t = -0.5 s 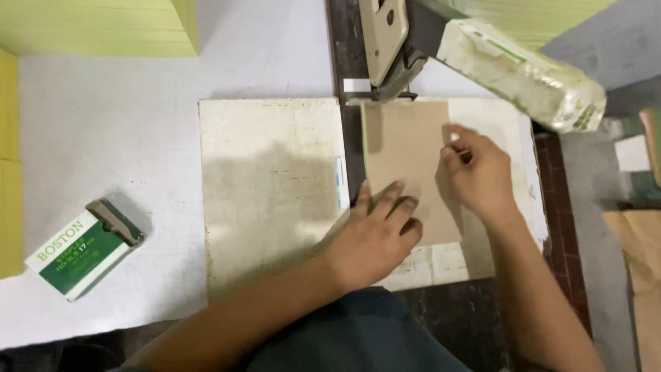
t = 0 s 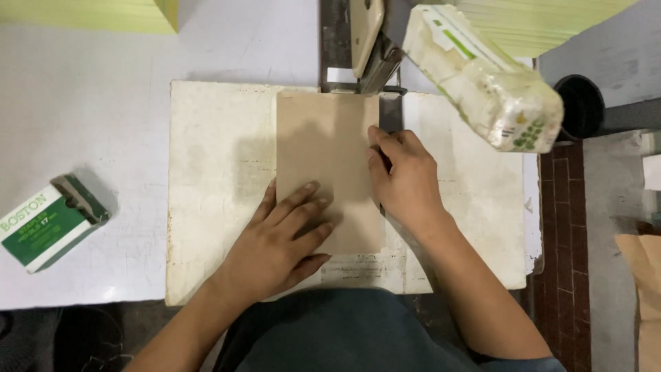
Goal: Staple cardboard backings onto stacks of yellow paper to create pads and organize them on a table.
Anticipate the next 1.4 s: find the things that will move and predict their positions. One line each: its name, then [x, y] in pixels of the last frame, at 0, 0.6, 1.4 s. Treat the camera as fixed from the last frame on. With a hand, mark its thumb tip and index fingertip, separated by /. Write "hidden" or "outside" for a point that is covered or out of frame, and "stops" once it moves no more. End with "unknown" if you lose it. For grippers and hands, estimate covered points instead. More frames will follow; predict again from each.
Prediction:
yellow paper pad with brown cardboard backing: [329, 172] [329, 163] [316, 152]
heavy-duty stapler lever with taped padded handle: [483, 81] [483, 81] [345, 100]
left hand: [327, 261]/[330, 227] [327, 256]/[331, 220] [314, 235]/[317, 209]
right hand: [373, 153]/[372, 129] [451, 123]/[439, 104] [368, 119]/[381, 113]

